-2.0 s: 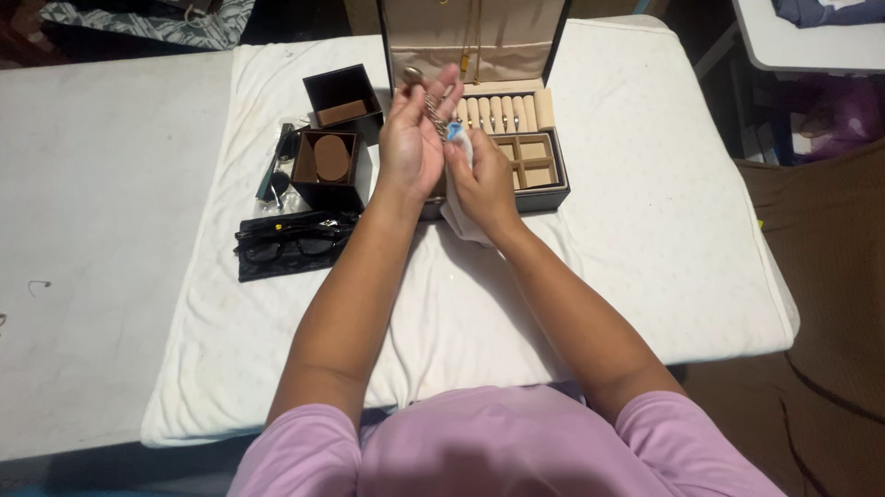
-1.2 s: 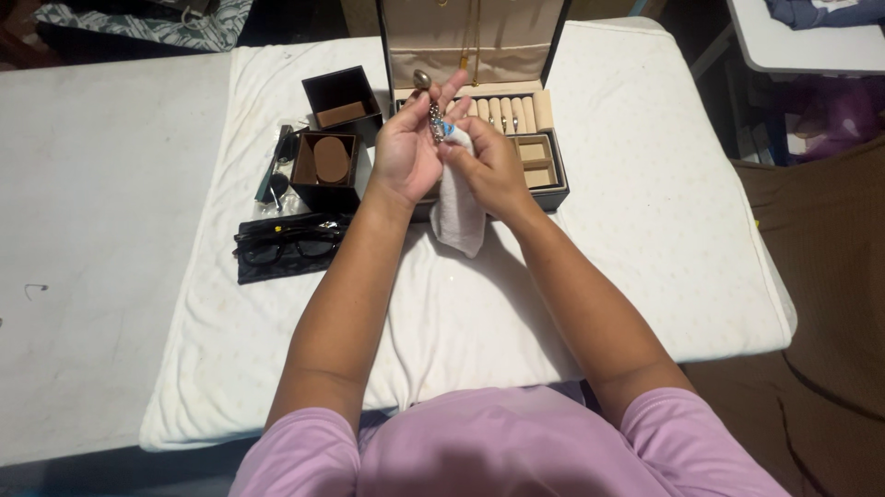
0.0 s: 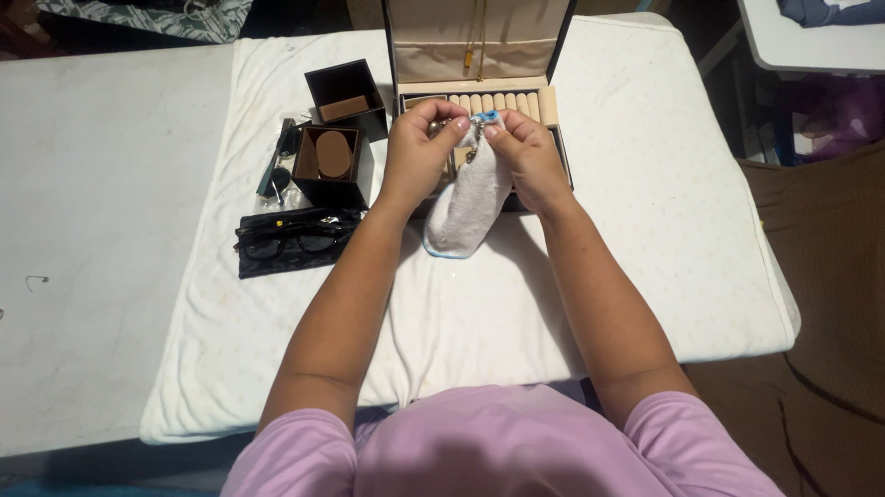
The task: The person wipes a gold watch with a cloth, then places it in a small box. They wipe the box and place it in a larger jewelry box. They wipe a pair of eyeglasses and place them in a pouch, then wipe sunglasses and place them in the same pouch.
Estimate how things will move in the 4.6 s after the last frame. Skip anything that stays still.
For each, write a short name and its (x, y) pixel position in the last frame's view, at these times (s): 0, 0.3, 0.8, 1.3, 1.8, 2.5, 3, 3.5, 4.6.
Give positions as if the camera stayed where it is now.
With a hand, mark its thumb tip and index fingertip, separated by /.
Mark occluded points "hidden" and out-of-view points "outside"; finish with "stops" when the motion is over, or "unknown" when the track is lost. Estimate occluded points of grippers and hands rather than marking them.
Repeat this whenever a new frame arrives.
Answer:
metal chain bracelet: (467, 127) (480, 127) (460, 126) (463, 134) (432, 120) (438, 94) (447, 94) (448, 94) (426, 136)
white cloth with blue trim: (466, 196) (481, 173) (470, 182) (469, 194) (462, 183) (458, 190) (461, 195) (465, 202) (463, 281)
left hand: (466, 122)/(466, 122) (481, 138)/(472, 139) (472, 125)/(470, 121) (473, 137)/(465, 132) (447, 115)/(450, 116) (419, 85)/(429, 91) (431, 89)/(444, 89) (434, 90)/(446, 88) (421, 73)/(429, 65)
right hand: (489, 130)/(482, 133) (502, 110)/(493, 115) (485, 119)/(475, 114) (484, 133)/(489, 131) (491, 115)/(492, 122) (464, 138)/(458, 125) (453, 148)/(452, 132) (450, 154)/(451, 154) (428, 173)/(434, 182)

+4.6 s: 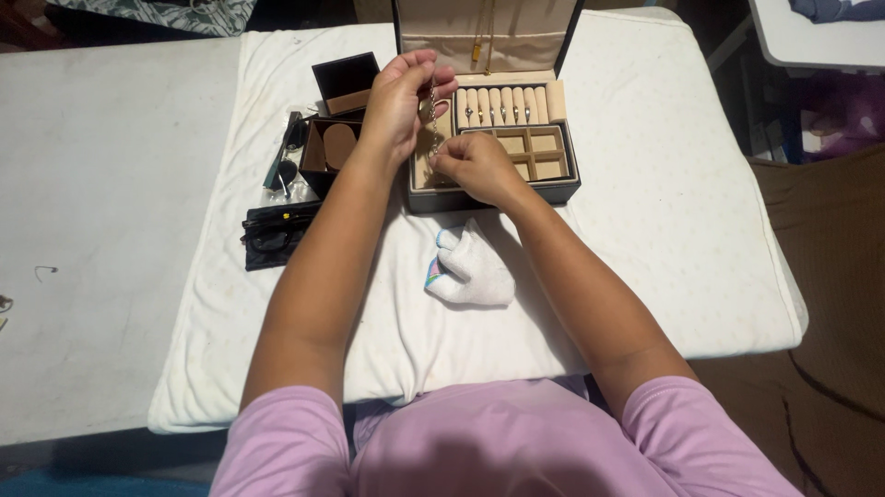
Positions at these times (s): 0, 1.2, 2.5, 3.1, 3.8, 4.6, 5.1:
metal chain bracelet: (433, 124) (449, 134) hidden (333, 157) stops
gold watch on brown cushion: (339, 144) (339, 144) (339, 144) (339, 144) (339, 136) (421, 100) (418, 113)
small dark watch box base: (326, 157) (326, 157) (326, 157) (326, 157) (345, 170) stops
left hand: (428, 60)/(436, 52) (436, 111)/(448, 108) (314, 46)/(307, 69) (252, 128)/(242, 109) (318, 154)/(316, 127) (411, 155)/(374, 54) (422, 157)/(398, 76)
right hand: (434, 162)/(440, 172) (444, 178)/(449, 176) (418, 136)/(429, 139) (328, 141)/(337, 113) (328, 165)/(367, 138) (442, 95)/(437, 85) (440, 110)/(430, 95)

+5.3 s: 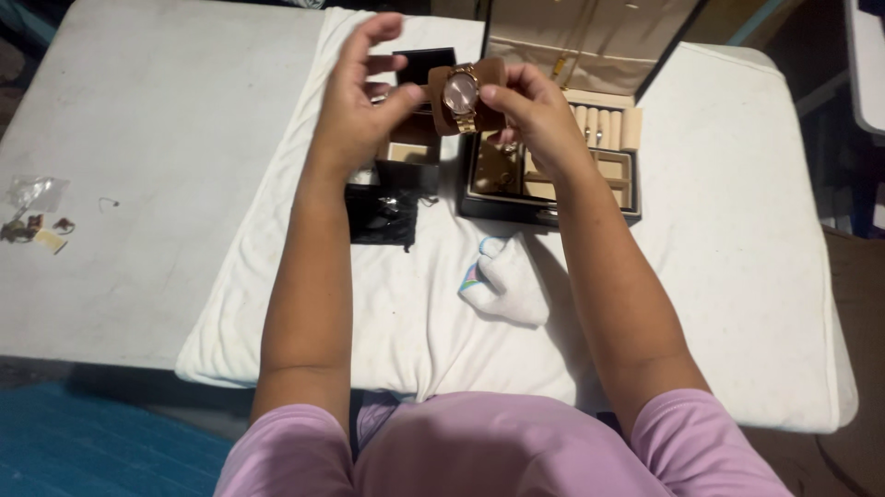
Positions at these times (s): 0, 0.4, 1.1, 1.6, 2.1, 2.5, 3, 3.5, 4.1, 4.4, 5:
white cloth with blue trim: (505, 283) (505, 283) (505, 283) (505, 283) (505, 283) (505, 283) (505, 283) (505, 283) (507, 288) (530, 165) (437, 200)
gold watch on brown cushion: (463, 97) (415, 109) (491, 73) (432, 106) (426, 127) (422, 141) (422, 141) (422, 141) hidden hidden hidden
small dark watch box base: (412, 152) (412, 152) (418, 133) (428, 160) (421, 163) (424, 155) (422, 155) (423, 155) hidden hidden hidden
small dark watch box lid: (423, 66) (423, 66) (423, 66) (423, 66) (423, 66) (423, 66) (418, 84) (420, 40) (416, 123) (416, 129) (437, 100)
left hand: (420, 105)/(398, 32) (387, 132)/(377, 106) (388, 117)/(388, 97) (396, 134)/(392, 118) (395, 137)/(393, 117) (394, 139)/(397, 119) (397, 143)/(398, 124) (409, 133)/(366, 84) (412, 147)/(395, 61) (432, 173)/(384, 61) (449, 159)/(427, 80)
right hand: (485, 89)/(487, 83) (419, 106)/(437, 88) (509, 58)/(519, 55) (447, 85)/(459, 75) (406, 129)/(429, 93) (420, 88)/(435, 77) (387, 83)/(442, 48) (437, 11)/(446, 10) (497, 273)/(503, 241) (540, 140)/(538, 125) (437, 116)/(450, 124)

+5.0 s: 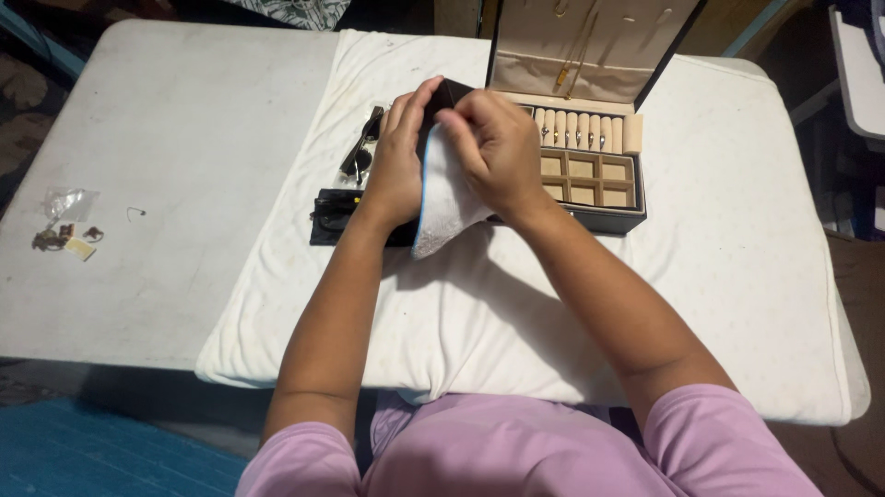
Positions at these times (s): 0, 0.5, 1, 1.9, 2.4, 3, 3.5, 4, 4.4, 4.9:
white cloth with blue trim: (448, 193) (469, 183) (518, 146) (471, 102) (436, 48) (528, 106) (585, 104) (445, 175) (449, 197) (460, 176)
small dark watch box lid: (448, 99) (434, 132) (465, 140) (460, 53) (417, 76) (467, 102) (451, 130) (439, 113) (463, 106) (448, 97)
left hand: (460, 155)/(440, 81) (468, 167)/(443, 83) (496, 168)/(461, 103) (432, 68)/(432, 66) (389, 71)/(447, 40) (385, 87)/(455, 75) (399, 89)/(458, 96) (417, 79)/(438, 76) (434, 101)/(431, 38) (414, 66)/(443, 53)
right hand: (449, 113)/(461, 121) (449, 82)/(462, 72) (460, 69)/(482, 85) (466, 145)/(467, 96) (442, 106)/(446, 54) (552, 93)/(525, 52) (588, 64)/(591, 15) (423, 181)/(422, 152) (499, 128)/(459, 142) (465, 175)/(443, 142)

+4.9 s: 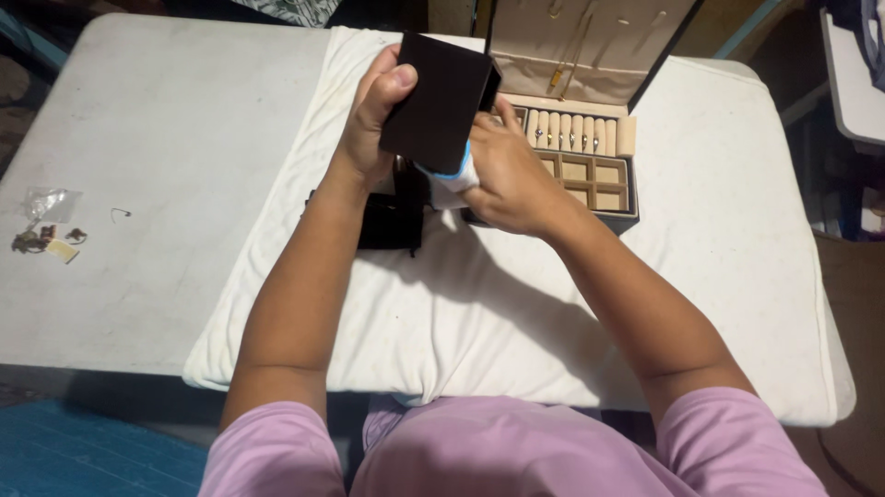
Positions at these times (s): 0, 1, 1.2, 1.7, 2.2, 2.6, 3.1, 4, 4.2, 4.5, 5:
white cloth with blue trim: (452, 179) (510, 150) (522, 144) (462, 141) (493, 171) (457, 192) (465, 179) (509, 108) (479, 203) (472, 224) (471, 217)
small dark watch box lid: (438, 102) (466, 145) (464, 180) (437, 196) (466, 238) (441, 228) (442, 206) (478, 222) (443, 217) (451, 251) (466, 242)
left hand: (404, 71)/(434, 57) (445, 175)/(435, 81) (454, 221)/(435, 133) (465, 233)/(416, 111) (460, 278)/(459, 154) (459, 262)/(430, 149) (461, 246)/(418, 116) (473, 278)/(447, 172) (460, 264)/(418, 162) (455, 282)/(421, 185) (455, 272)/(425, 160)
right hand: (457, 179)/(434, 146) (473, 151)/(453, 125) (503, 138)/(501, 125) (440, 180)/(434, 151) (488, 135)/(475, 142) (448, 199)/(443, 158) (446, 172)/(447, 114) (517, 52)/(515, 76) (465, 167)/(461, 163) (458, 226)/(447, 216) (457, 212)/(449, 203)

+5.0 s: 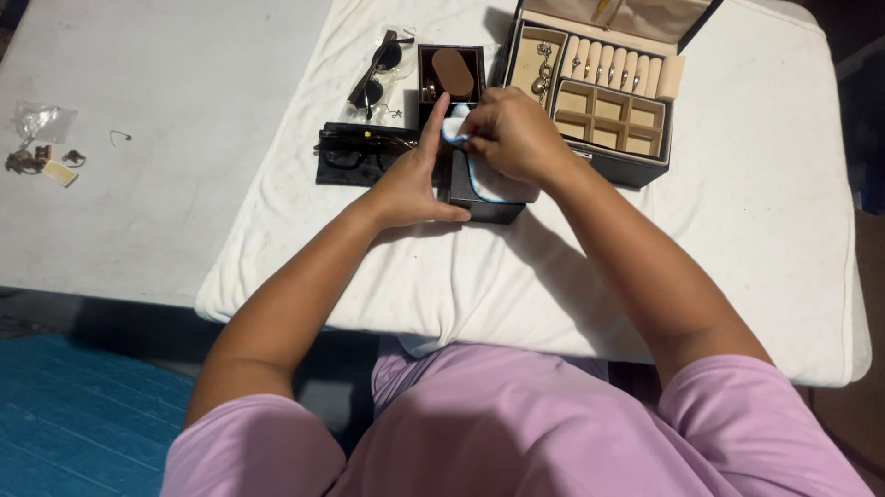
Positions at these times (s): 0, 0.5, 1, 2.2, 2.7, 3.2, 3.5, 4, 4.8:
white cloth with blue trim: (487, 163) (482, 169) (526, 106) (521, 83) (522, 49) (503, 23) (494, 28) (510, 38) (499, 18)
gold watch on brown cushion: (452, 73) (452, 73) (452, 73) hidden (457, 12) (464, 29) (460, 9) (489, 87) (480, 43)
left hand: (466, 221)/(441, 94) (461, 219)/(437, 92) (443, 159)/(432, 85) (456, 84)/(434, 60) outside (473, 31)/(459, 3) (425, 0)/outside (485, 54)/(514, 38) (469, 4)/outside
right hand: (472, 156)/(464, 145) (468, 157)/(461, 150) (532, 68)/(525, 63) (536, 42)/(531, 40) (550, 9)/(545, 5) (508, 29)/outside (501, 46)/outside outside (524, 25)/outside

